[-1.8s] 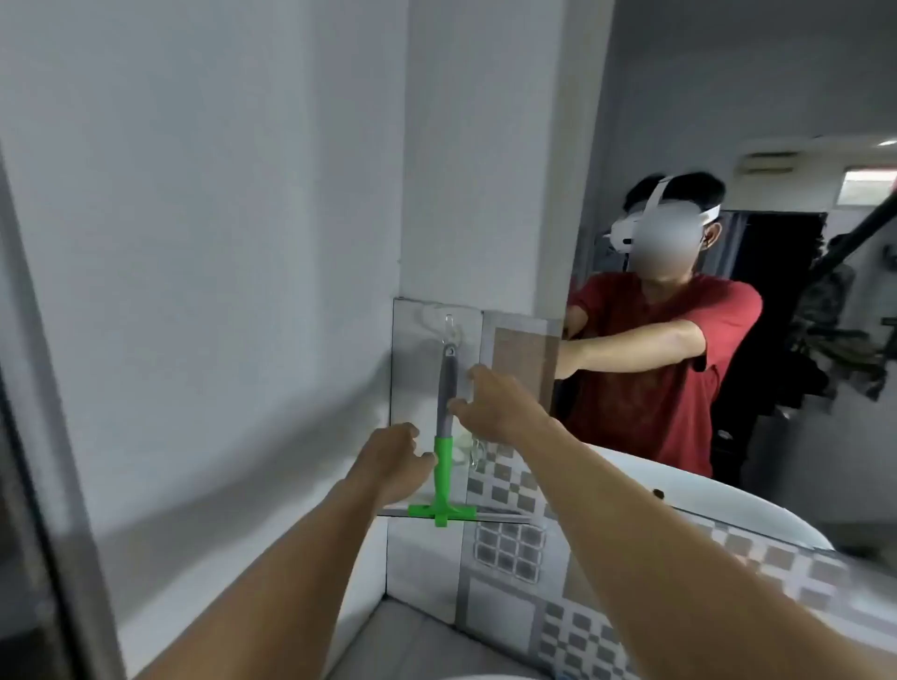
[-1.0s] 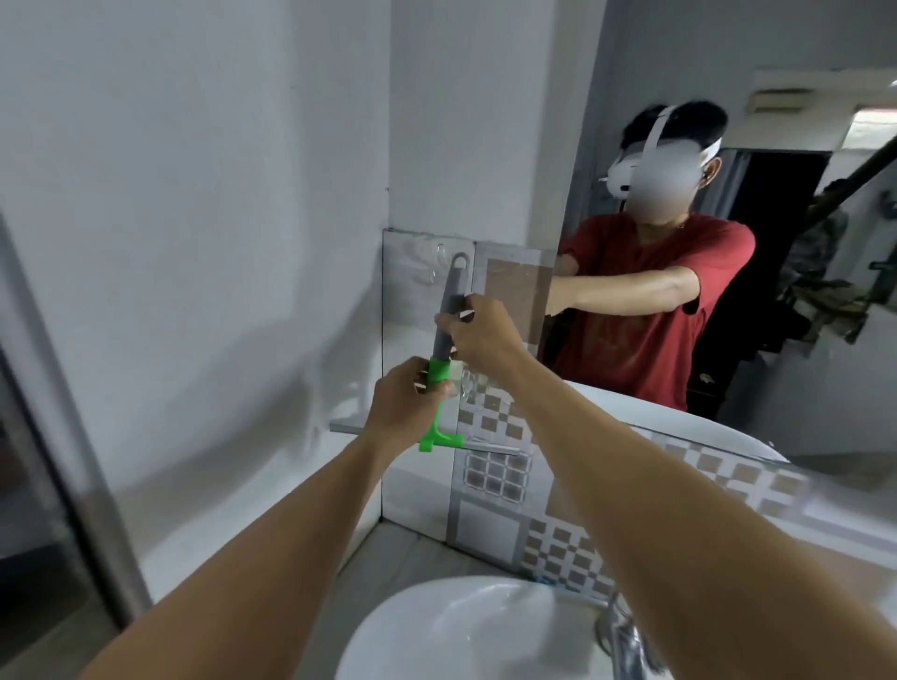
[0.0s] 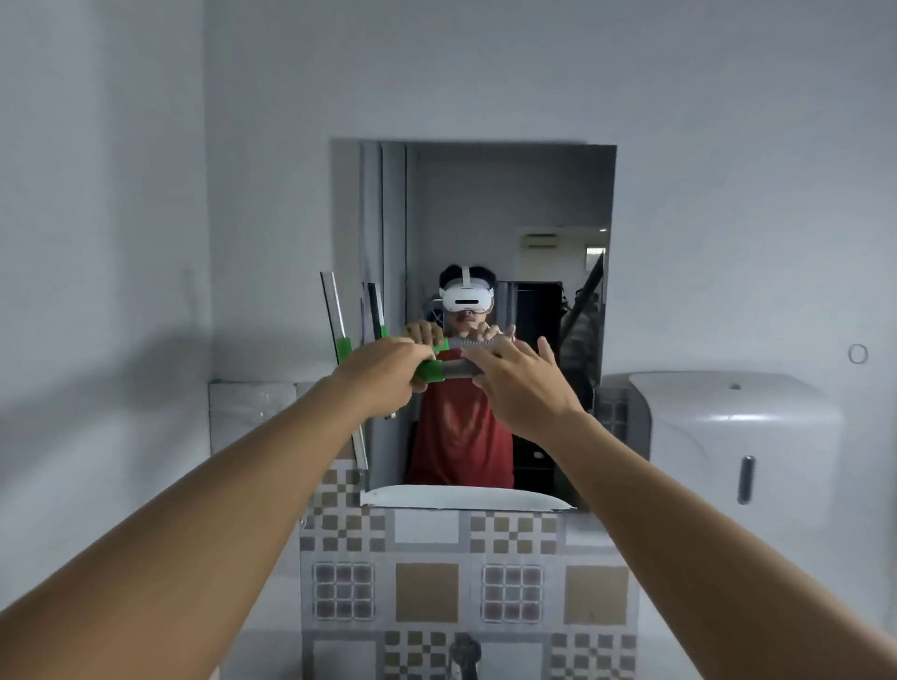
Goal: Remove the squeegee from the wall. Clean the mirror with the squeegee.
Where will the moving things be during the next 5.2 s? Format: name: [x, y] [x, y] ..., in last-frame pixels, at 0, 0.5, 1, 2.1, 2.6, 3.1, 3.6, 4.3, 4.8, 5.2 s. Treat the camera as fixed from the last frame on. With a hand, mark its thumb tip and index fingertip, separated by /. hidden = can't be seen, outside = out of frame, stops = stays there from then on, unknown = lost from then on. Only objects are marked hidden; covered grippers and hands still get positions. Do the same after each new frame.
green and gray squeegee: [418, 370] [408, 282] [423, 239] [498, 217] [559, 242] [549, 271] [523, 327] [439, 320] [502, 311] [553, 350]
left hand: [415, 381]/[430, 373] [410, 305]/[418, 286] [413, 378]/[411, 329] [411, 386]/[409, 334] [408, 393]/[409, 340] [409, 391]/[407, 339] [394, 406]/[403, 360] [393, 421]/[392, 372] [378, 335]/[379, 319] [402, 287]/[405, 248]
right hand: [478, 379]/[466, 355] [467, 294]/[442, 264] [481, 253]/[443, 214] [551, 238]/[519, 196] [604, 292]/[586, 236] [562, 330]/[563, 276] [509, 374]/[537, 320] [459, 382]/[452, 317] [559, 360]/[522, 298] [578, 412]/[570, 345]

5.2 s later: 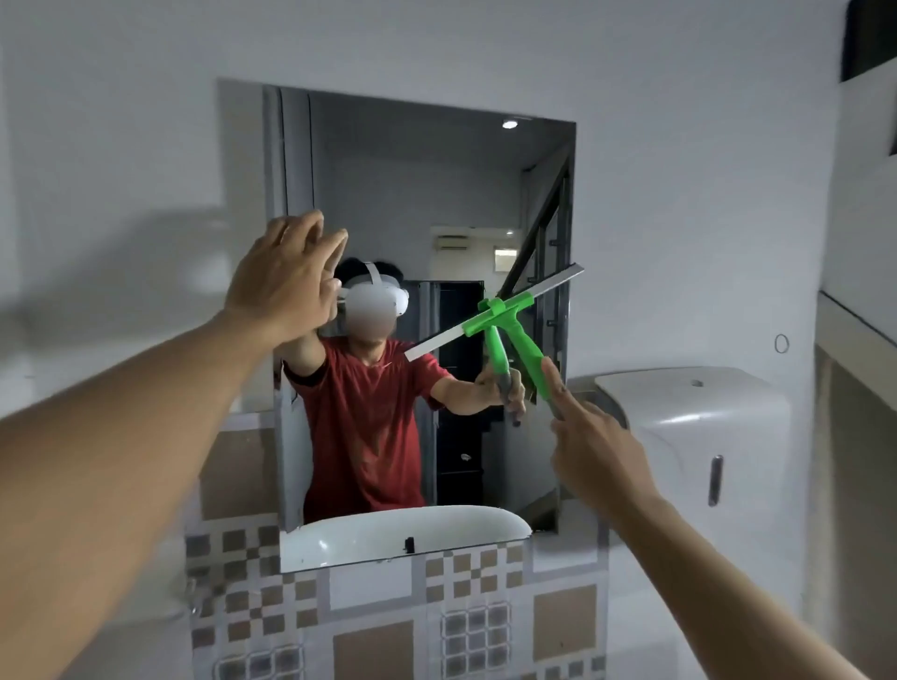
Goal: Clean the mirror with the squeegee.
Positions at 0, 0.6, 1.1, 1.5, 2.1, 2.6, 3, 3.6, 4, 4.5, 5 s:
green and gray squeegee: [530, 359] [420, 414] [400, 442] [495, 425] [516, 496] [431, 520] [381, 503] [438, 534] [494, 532] [506, 583] [509, 607]
left hand: [332, 284]/[333, 233] [329, 268]/[335, 218] [327, 263]/[334, 218] [356, 367]/[342, 320] [341, 341]/[346, 289] [333, 340]/[348, 284] [327, 339]/[347, 284] [345, 373]/[334, 323] [348, 379]/[337, 335] [382, 442]/[386, 383] [383, 445]/[388, 387]
right hand: [559, 430]/[551, 351] [378, 464]/[437, 412] [454, 513]/[417, 438] [552, 484]/[522, 416] [519, 578]/[537, 499] [376, 578]/[445, 522] [372, 597]/[399, 515] [499, 575]/[457, 519] [545, 597]/[511, 523] [531, 673]/[533, 589] outside/[532, 608]

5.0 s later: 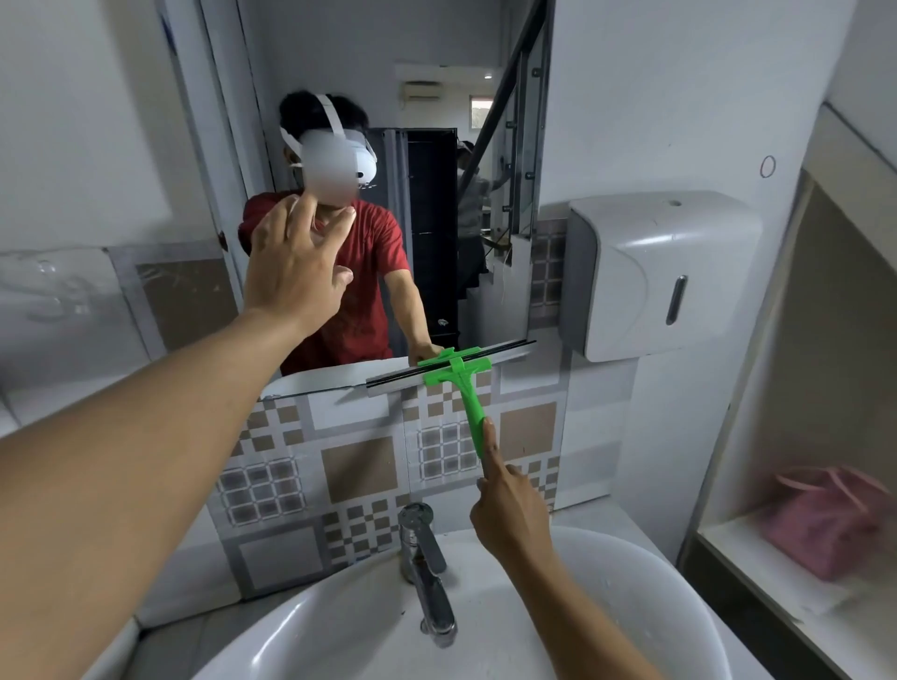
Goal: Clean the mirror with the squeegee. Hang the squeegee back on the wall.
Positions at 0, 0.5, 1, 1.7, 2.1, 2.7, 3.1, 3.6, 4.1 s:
green and gray squeegee: [475, 415] [493, 436] [540, 445] [528, 445] [440, 532] [163, 500] [128, 461] [114, 440] [120, 442]
left hand: [343, 274]/[341, 210] [349, 288]/[347, 221] [531, 424]/[540, 379] [538, 448]/[524, 415] [440, 463]/[425, 421] [156, 430]/[133, 397] [113, 396]/[81, 353] [100, 386]/[70, 337] [100, 387]/[69, 335]
right hand: [489, 488]/[496, 413] [509, 499]/[518, 447] [608, 468]/[591, 447] [640, 326]/[643, 248] [442, 361]/[438, 262] [145, 369]/[116, 304] [97, 351]/[70, 302] [94, 343]/[75, 298] [100, 343]/[83, 298]

